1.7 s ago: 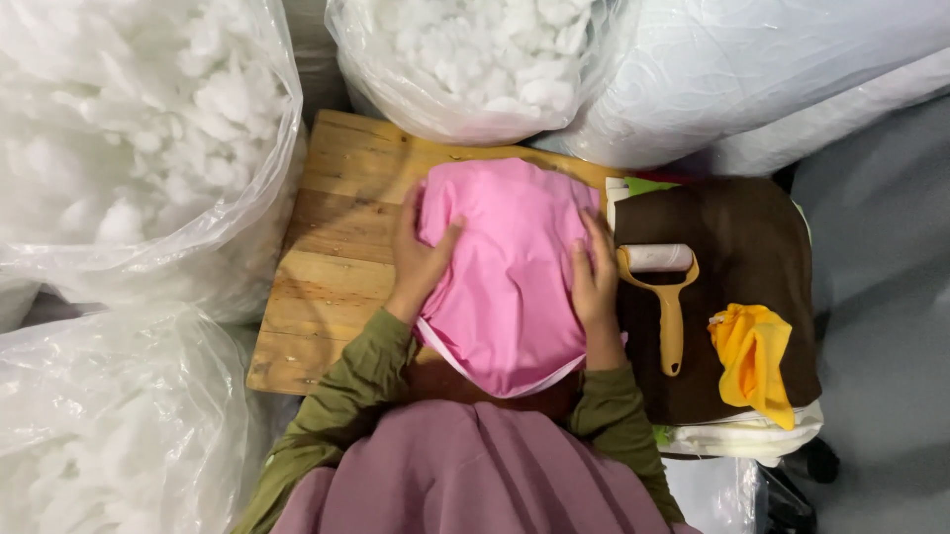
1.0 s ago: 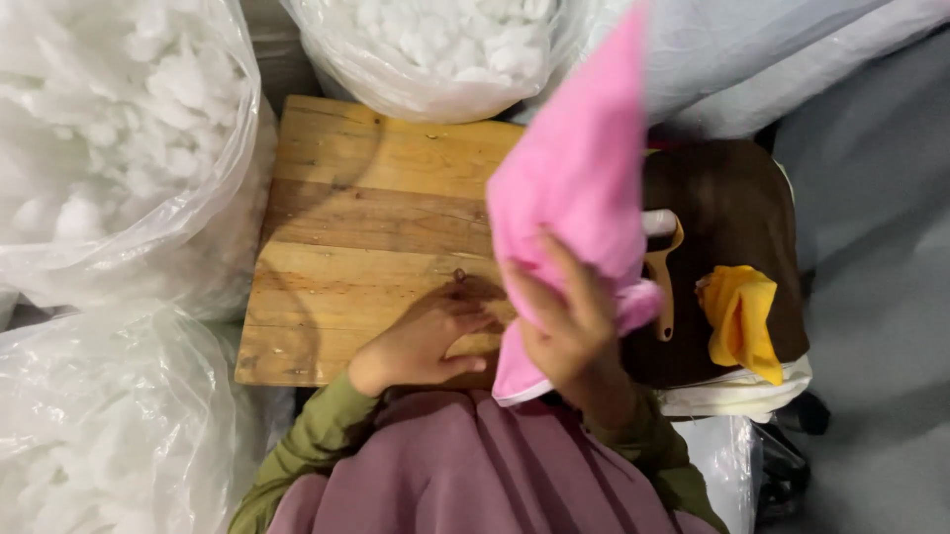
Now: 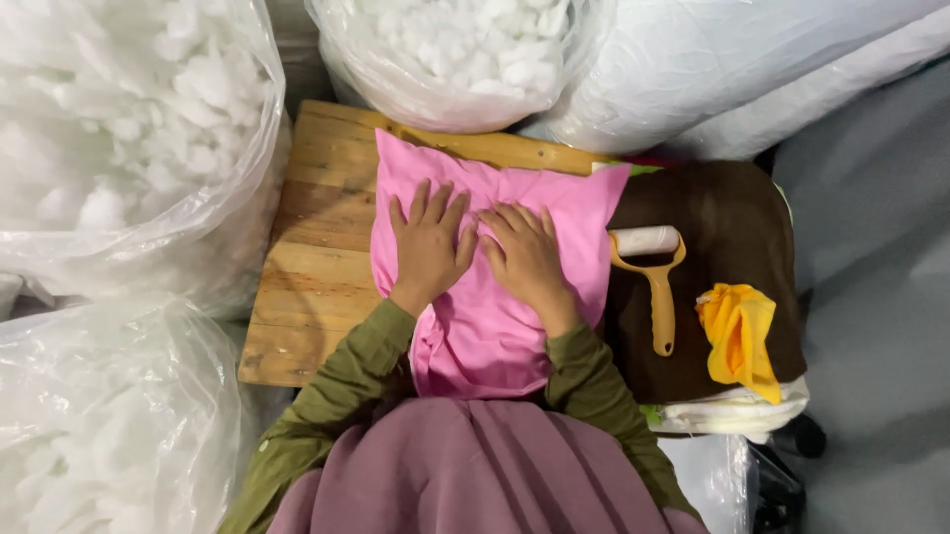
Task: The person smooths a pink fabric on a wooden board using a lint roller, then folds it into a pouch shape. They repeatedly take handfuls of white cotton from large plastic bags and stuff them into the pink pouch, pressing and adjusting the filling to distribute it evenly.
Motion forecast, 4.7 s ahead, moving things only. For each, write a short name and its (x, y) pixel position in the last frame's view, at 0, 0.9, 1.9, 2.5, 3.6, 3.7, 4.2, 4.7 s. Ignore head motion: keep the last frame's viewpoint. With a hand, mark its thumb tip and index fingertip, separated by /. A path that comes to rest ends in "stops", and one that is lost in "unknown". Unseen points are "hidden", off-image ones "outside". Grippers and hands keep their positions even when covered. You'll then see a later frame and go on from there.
pink fabric pouch: (490, 267) (490, 274) (486, 278) (490, 262) (504, 281) (499, 277) (501, 266) (504, 256)
left hand: (475, 225)/(467, 192) (407, 193)/(378, 165) (465, 203)/(449, 177) (488, 225)/(481, 179) (494, 385)/(473, 282) (514, 392)/(489, 284) (537, 378)/(497, 262) (367, 288)/(367, 271)
right hand: (482, 240)/(477, 211) (576, 208)/(614, 179) (527, 219)/(545, 190) (515, 221)/(529, 181) (533, 347)/(540, 363) (531, 341)/(537, 353) (542, 299)/(532, 299) (690, 301)/(664, 262)

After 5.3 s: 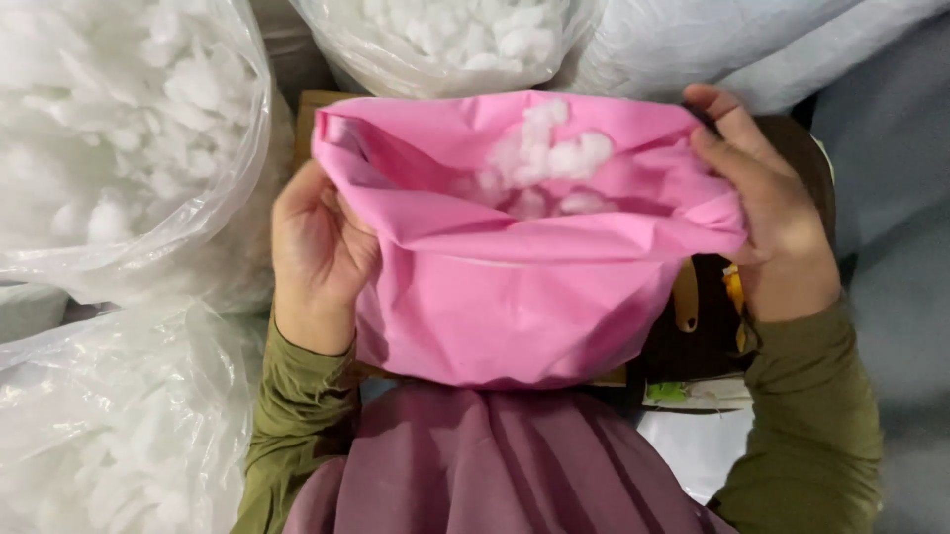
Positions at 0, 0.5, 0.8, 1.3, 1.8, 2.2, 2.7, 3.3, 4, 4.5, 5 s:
pink fabric pouch: (520, 237) (544, 220) (530, 222) (557, 218) (514, 225) (509, 247) (460, 270) (505, 261) (498, 252) (493, 240) (491, 225)
left hand: (329, 160)/(344, 140) (359, 182)/(366, 176) (303, 172)/(331, 126) (356, 185)/(396, 181) (300, 199)/(371, 187) (404, 234)/(393, 210) (444, 287)/(462, 272) (482, 302)/(486, 240) (459, 288)/(464, 211) (439, 286)/(436, 227) (436, 227)/(442, 209)
right hand: (701, 140)/(690, 93) (719, 185)/(701, 151) (733, 161)/(700, 146) (744, 169)/(756, 152) (693, 182)/(662, 201) (650, 218)/(676, 212) (505, 312)/(479, 287) (520, 291)/(504, 247) (523, 319)/(487, 264) (507, 282)/(502, 236) (511, 240)/(509, 225)

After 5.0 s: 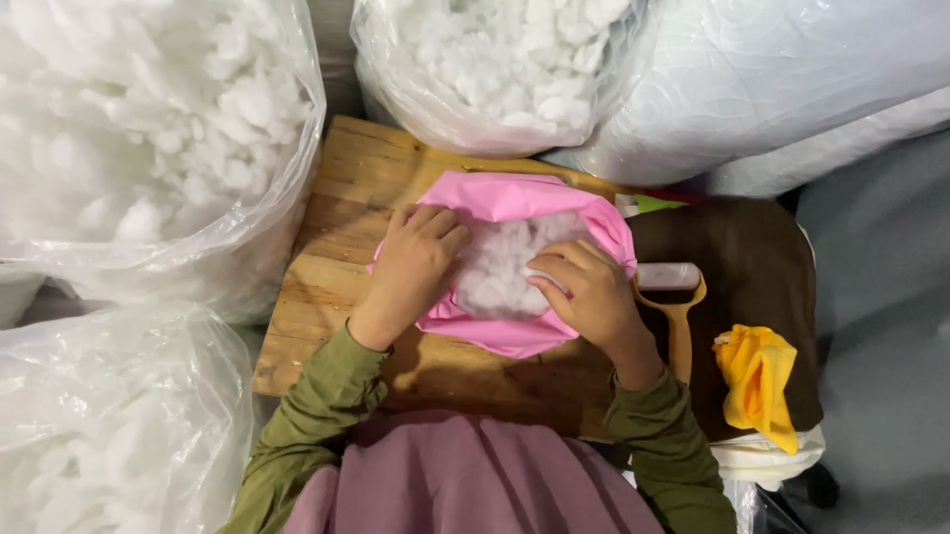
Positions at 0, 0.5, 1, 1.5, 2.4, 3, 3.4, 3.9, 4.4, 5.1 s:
pink fabric pouch: (508, 263) (508, 257) (508, 257) (508, 257) (508, 257) (508, 257) (508, 257) (503, 257) (514, 250) (516, 245)
handful of white cotton: hidden hidden (507, 110) outside (512, 205) (484, 193) (516, 204) (522, 222) hidden hidden
left hand: (458, 260)/(467, 243) (476, 155)/(475, 121) (478, 107)/(474, 72) (482, 134)/(486, 84) (446, 212)/(470, 189) (453, 216)/(461, 184) (486, 231)/(504, 190) (493, 265)/(526, 210) (477, 245)/(482, 207) (446, 202)/(437, 172)
right hand: (530, 281)/(529, 266) (544, 119)/(536, 69) (533, 108)/(498, 85) outside (557, 237)/(568, 228) (531, 261)/(513, 245) (512, 264)/(527, 206) (535, 255)/(523, 240) (574, 254)/(576, 212) (496, 293)/(486, 270)

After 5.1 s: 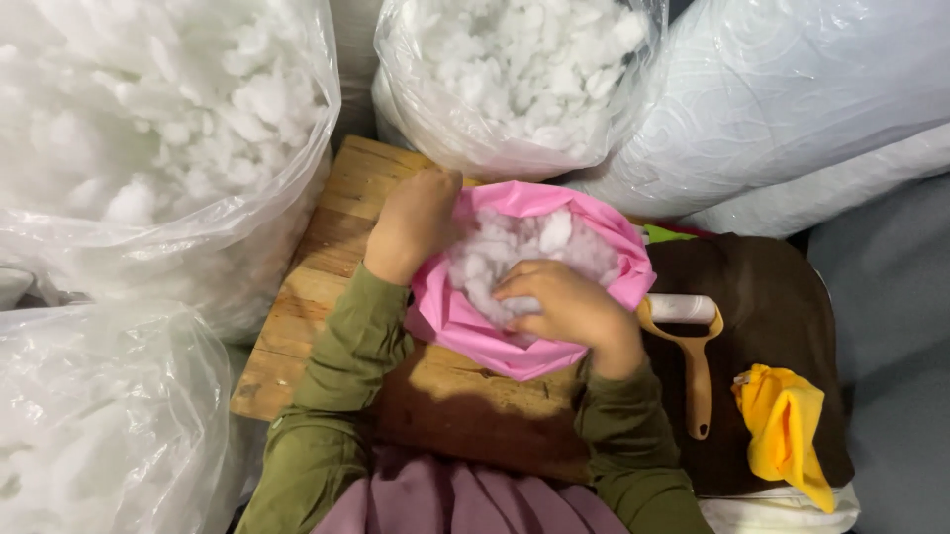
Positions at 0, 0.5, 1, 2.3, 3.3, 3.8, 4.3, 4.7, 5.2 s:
pink fabric pouch: (527, 277) (479, 263) (496, 262) (474, 255) (476, 275) (486, 288) (482, 280) (474, 282) (488, 281)
handful of white cotton: hidden hidden hidden (523, 254) (516, 278) hidden hidden hidden hidden
left hand: (458, 229)/(451, 198) (401, 190)/(407, 167) (432, 183)/(455, 162) (495, 237)/(528, 211) (450, 322)/(458, 255) (444, 334)/(458, 271) (467, 314)/(491, 261) (460, 314)/(473, 277) (420, 307)/(424, 265)
right hand: (509, 326)/(498, 302) (510, 321)/(490, 294) (518, 126)/(458, 69) (523, 272)/(529, 258) (560, 301)/(577, 243) (550, 327)/(544, 304) (483, 319)/(483, 280) (481, 290)/(508, 226) (497, 326)/(504, 312)

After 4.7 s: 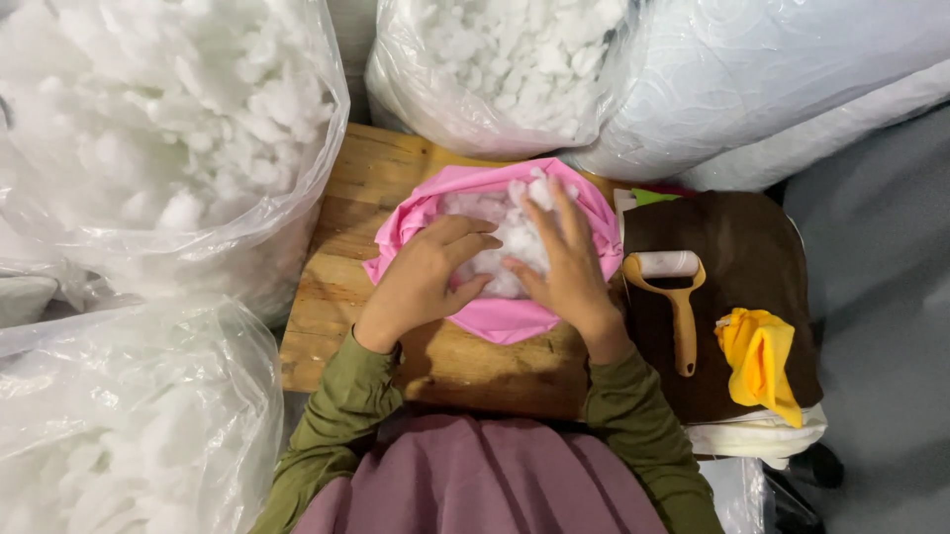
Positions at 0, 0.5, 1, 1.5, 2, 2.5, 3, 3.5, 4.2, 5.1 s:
pink fabric pouch: (497, 249) (504, 249) (503, 236) (526, 194) (537, 199) (525, 227) (525, 227) (516, 249) (515, 239) (517, 230)
handful of white cotton: hidden hidden hidden hidden (564, 80) (614, 87) (555, 192) (523, 241) hidden hidden
left hand: (487, 279)/(497, 244) (443, 277)/(443, 238) (492, 274)/(512, 228) (534, 169)/(540, 131) (527, 154)/(530, 117) (543, 185)/(505, 34) (514, 161)/(535, 158) (459, 248)/(479, 232) (484, 240)/(492, 213) (518, 244)/(522, 214)
right hand: (500, 257)/(522, 196) (513, 290)/(519, 277) (521, 283)/(506, 243) (564, 101)/outside (583, 83)/(563, 69) (630, 112)/(632, 88) (590, 226)/(589, 205) (578, 262)/(552, 245) (563, 267)/(554, 241) (526, 249)/(526, 206)

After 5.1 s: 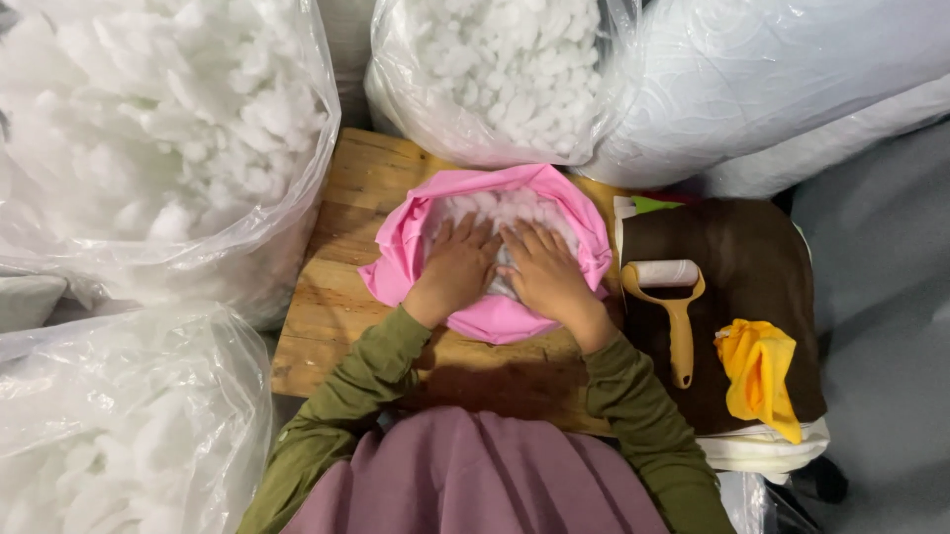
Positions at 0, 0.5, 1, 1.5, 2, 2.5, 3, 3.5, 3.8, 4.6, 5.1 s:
pink fabric pouch: (493, 252) (496, 260) (512, 253) (534, 252) (534, 265) (515, 260) (509, 270) (508, 271) (512, 287) (511, 263) (511, 263)
left hand: (493, 267)/(499, 237) (400, 251)/(396, 223) (374, 225)/(366, 169) (405, 214)/(409, 174) (386, 228)/(402, 209) (501, 240)/(509, 244) (464, 319)/(476, 259) (471, 279)/(491, 251) (479, 333)/(499, 272) (434, 321)/(435, 289) (202, 140)/(43, 46)
right hand: (502, 271)/(502, 228) (619, 254)/(608, 236) (662, 257)/(655, 228) (667, 275)/(658, 269) (677, 253)/(677, 237) (562, 300)/(536, 276) (519, 304)/(517, 274) (521, 302)/(504, 263) (548, 309)/(530, 276) (536, 307)/(523, 273) (272, 151)/(218, 89)

